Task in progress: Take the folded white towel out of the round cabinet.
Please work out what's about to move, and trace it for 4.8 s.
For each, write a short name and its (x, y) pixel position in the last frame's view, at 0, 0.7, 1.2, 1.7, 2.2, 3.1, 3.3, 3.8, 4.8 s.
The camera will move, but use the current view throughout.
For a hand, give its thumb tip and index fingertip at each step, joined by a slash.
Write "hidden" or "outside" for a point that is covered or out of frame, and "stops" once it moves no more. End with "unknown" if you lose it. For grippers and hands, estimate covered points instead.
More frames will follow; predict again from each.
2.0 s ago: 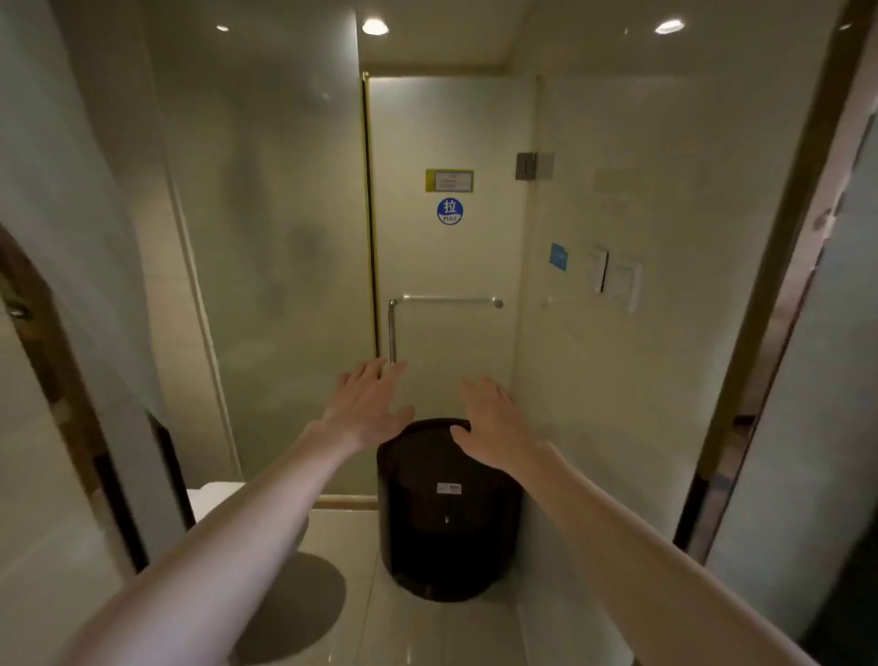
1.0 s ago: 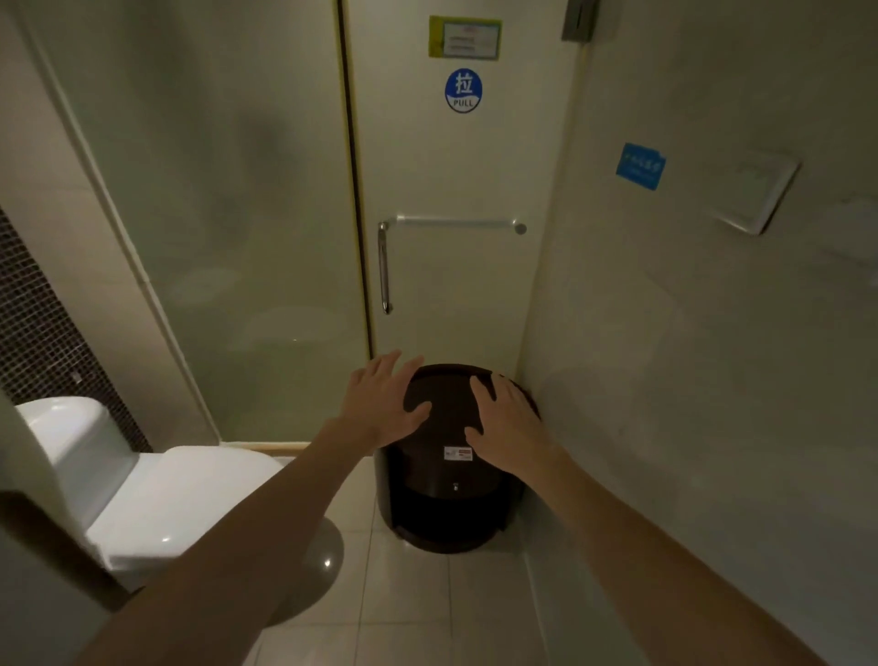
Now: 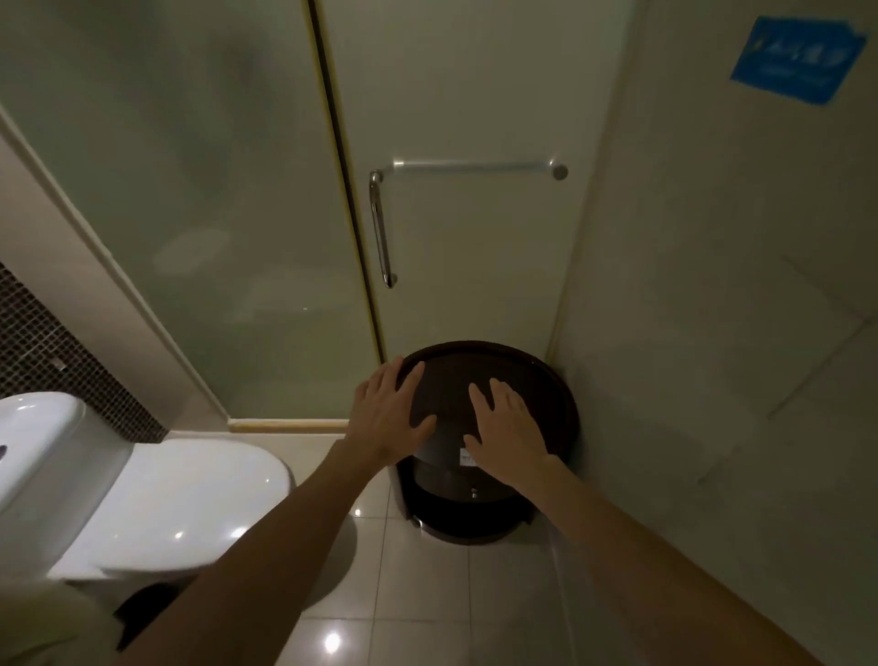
dark curved wooden drawer: (464, 488) (464, 488) (464, 488) (466, 488) (465, 489) (468, 533) (467, 548) (467, 558) (471, 554)
left hand: (434, 414)/(418, 357) (445, 483)/(440, 442) (457, 472)/(456, 447) (458, 467)/(455, 442) (458, 465)/(454, 441) (458, 464)/(453, 443) (458, 465)/(453, 443) (458, 466)/(453, 446) (466, 522)/(469, 499)
right hand: (462, 429)/(473, 376) (465, 489)/(475, 453) (465, 507)/(467, 494) (471, 498)/(470, 493) (472, 500)/(468, 495) (470, 542)/(470, 546) (468, 562)/(468, 562) (469, 581)/(467, 572) (463, 537)/(464, 523)

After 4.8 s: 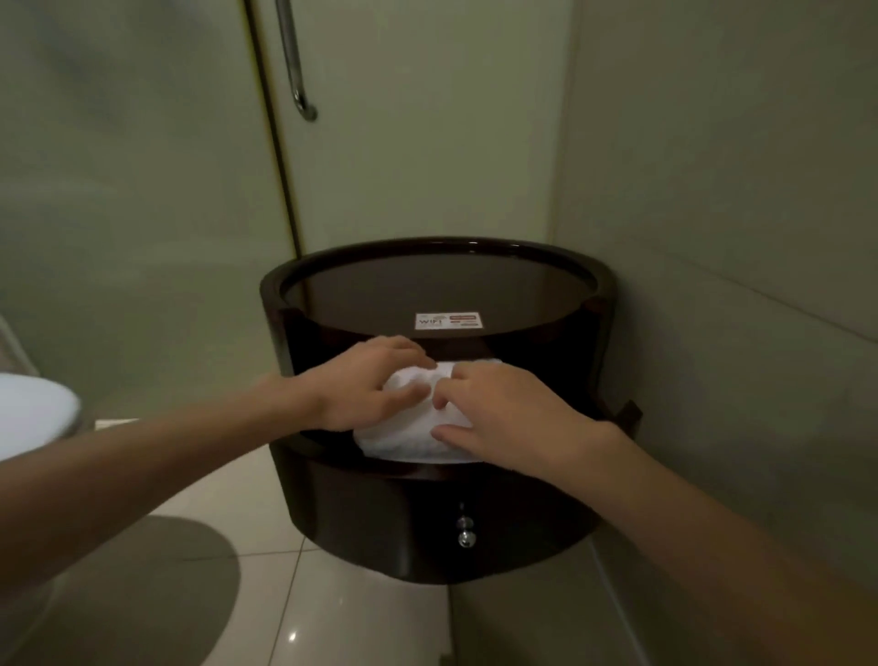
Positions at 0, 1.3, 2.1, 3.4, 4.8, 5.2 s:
folded white towel: (425, 415) (434, 333) (425, 200) (427, 277) (432, 272) (432, 272)
folded white towel: hidden (431, 409) (431, 409) (431, 409) (455, 416) (469, 403)
left hand: (432, 386)/(439, 364) (413, 320)/(416, 298) (397, 205)/(410, 162) (427, 310)/(437, 267) (445, 448)/(464, 411) (448, 442)/(465, 376)
right hand: (426, 421)/(428, 397) (446, 317)/(428, 268) (466, 204)/(460, 171) (443, 310)/(442, 273) (479, 435)/(471, 426) (472, 372)/(472, 376)

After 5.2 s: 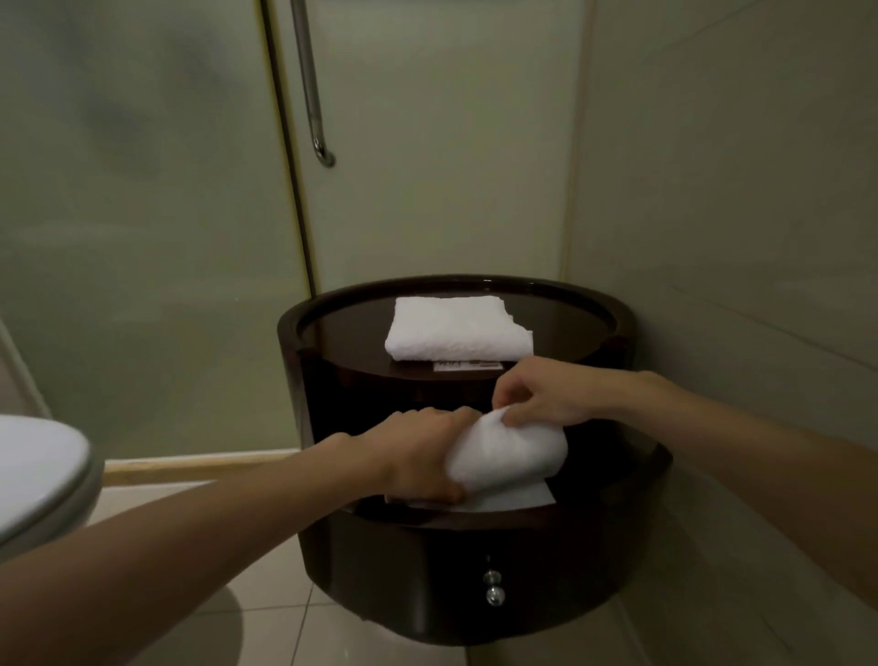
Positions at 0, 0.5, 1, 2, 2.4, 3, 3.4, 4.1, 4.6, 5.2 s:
folded white towel: (494, 453) (462, 413) (465, 369) (455, 301) (456, 306) (463, 304) stops
folded white towel: (505, 500) (505, 500) (505, 500) (505, 500) (505, 500) (505, 500) (505, 500) (472, 466) (483, 464) (486, 432)
left hand: (472, 494)/(487, 422) (446, 407)/(467, 378) (444, 362)/(452, 310) (438, 321)/(450, 287) (457, 325)/(461, 283) (460, 324)/(463, 273) (473, 458)/(473, 424) (470, 512)/(497, 483) (457, 473)/(472, 463) (466, 456)/(466, 429)
right hand: (494, 418)/(495, 423) (486, 428)/(476, 377) (480, 336)/(485, 320) (484, 321)/(474, 302) (464, 328)/(461, 290) (472, 341)/(461, 306) (494, 445)/(481, 418) (514, 516)/(485, 492) (502, 498)/(482, 462) (504, 431)/(500, 415)

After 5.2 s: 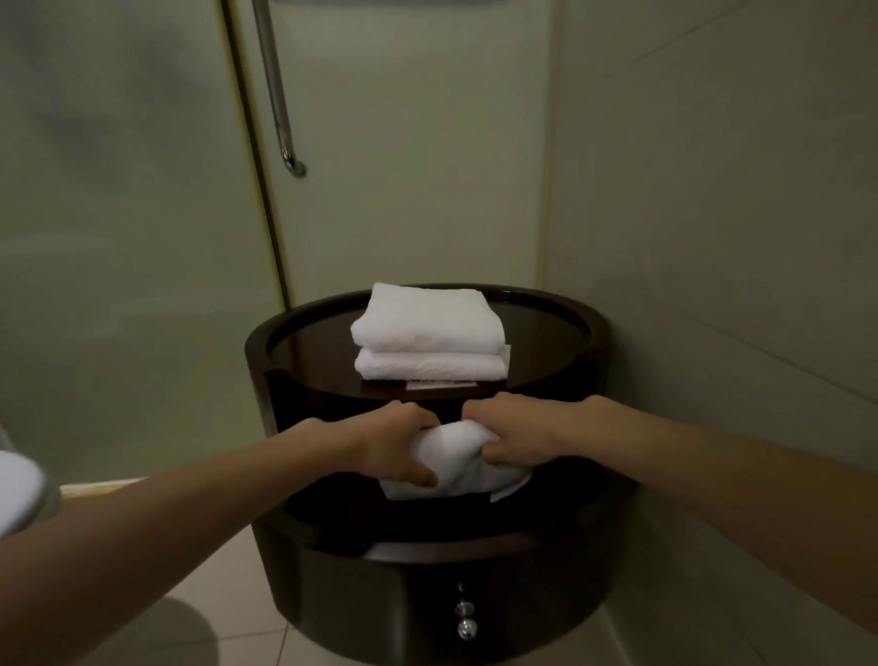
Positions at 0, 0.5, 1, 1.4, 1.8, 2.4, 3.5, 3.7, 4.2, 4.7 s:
dark curved wooden drawer: (446, 584) (446, 584) (446, 584) (446, 584) (446, 584) (446, 584) (446, 584) (446, 584) (441, 520) (441, 498)
folded white towel: (454, 460) (451, 433) (421, 311) (410, 201) (423, 294) (428, 291) stops
left hand: (440, 479)/(440, 449) (425, 391)/(432, 373) (389, 246)/(403, 232) (380, 131)/(397, 103) (408, 305)/(415, 278) (429, 336)/(427, 280) (423, 359)/(433, 305) stops
right hand: (478, 450)/(475, 434) (469, 374)/(458, 356) (446, 237)/(442, 232) (453, 137)/(436, 118) (452, 316)/(440, 295) (440, 335)/(435, 284) (458, 550)/(412, 445) (456, 536)/(417, 432) (446, 481)/(434, 386) (440, 457)/(431, 387)

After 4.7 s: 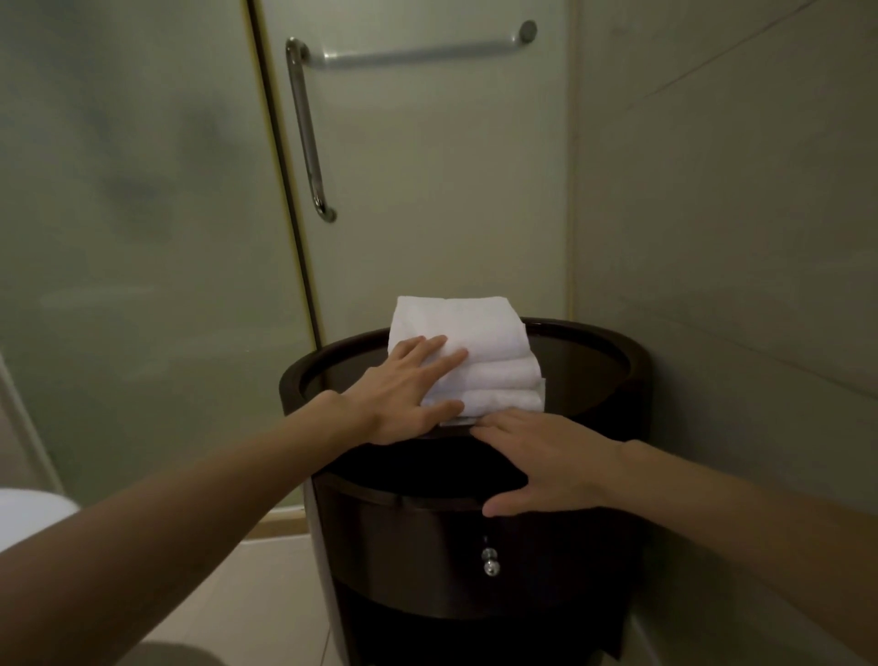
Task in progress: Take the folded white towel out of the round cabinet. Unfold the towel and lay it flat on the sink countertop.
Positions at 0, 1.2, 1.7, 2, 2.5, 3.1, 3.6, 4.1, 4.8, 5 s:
dark curved wooden drawer: (477, 549) (476, 499) (475, 498) (475, 498) (475, 498) (475, 498) (475, 498) hidden hidden hidden
folded white towel: (491, 401) (491, 401) (491, 401) (460, 401) (456, 394) (461, 379) (452, 358) (351, 22) outside outside
folded white towel: (486, 373) (486, 373) (486, 373) (459, 373) (455, 370) (458, 354) (449, 337) (359, 0) outside outside
folded white towel: (461, 328) (461, 328) (461, 328) (456, 326) (455, 321) (456, 313) (442, 292) outside outside outside
left hand: (460, 400)/(465, 345) (452, 409)/(462, 347) (452, 377)/(453, 318) (445, 410)/(437, 321) (442, 406)/(450, 316) (451, 376)/(448, 306) (433, 347)/(436, 273) (332, 6)/outside outside outside
right hand: (475, 504)/(462, 427) (485, 470)/(482, 450) (471, 406)/(474, 379) (488, 399)/(477, 319) (490, 398)/(461, 320) (474, 388)/(460, 306) (462, 337)/(453, 282) outside outside outside

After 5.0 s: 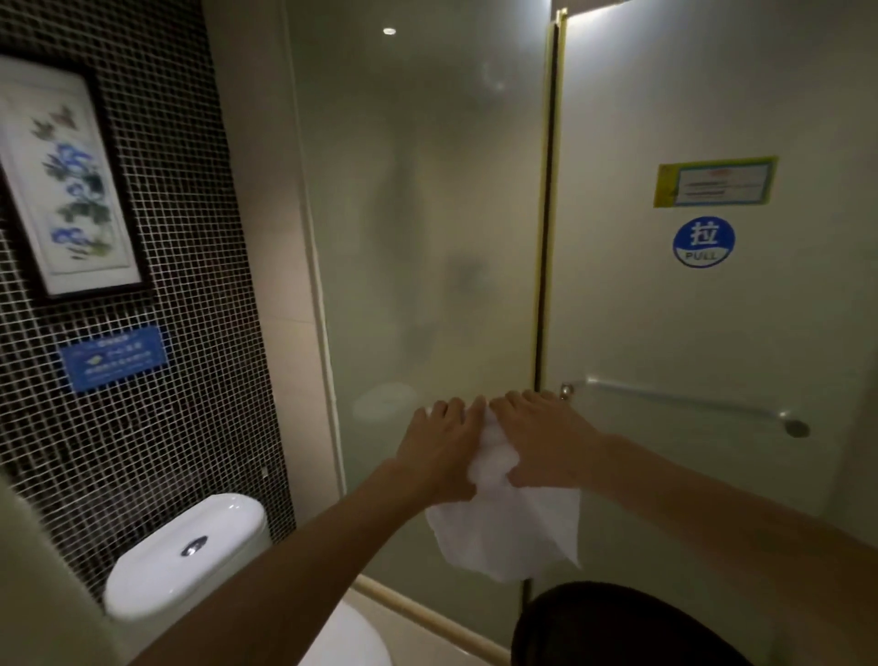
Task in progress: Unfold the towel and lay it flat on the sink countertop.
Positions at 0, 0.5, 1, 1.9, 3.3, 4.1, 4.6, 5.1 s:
folded white towel: (501, 516) (392, 509) (359, 496) outside hidden hidden hidden hidden
folded white towel: (492, 439) (382, 433) (338, 435) outside hidden hidden hidden hidden
folded white towel: (490, 417) (389, 419) (326, 426) outside hidden hidden hidden hidden
left hand: (473, 479)/(479, 389) (374, 483)/(383, 406) (328, 489)/(313, 418) outside unknown
right hand: (503, 468)/(494, 409) (405, 472)/(397, 422) (359, 469)/(332, 429) outside unknown

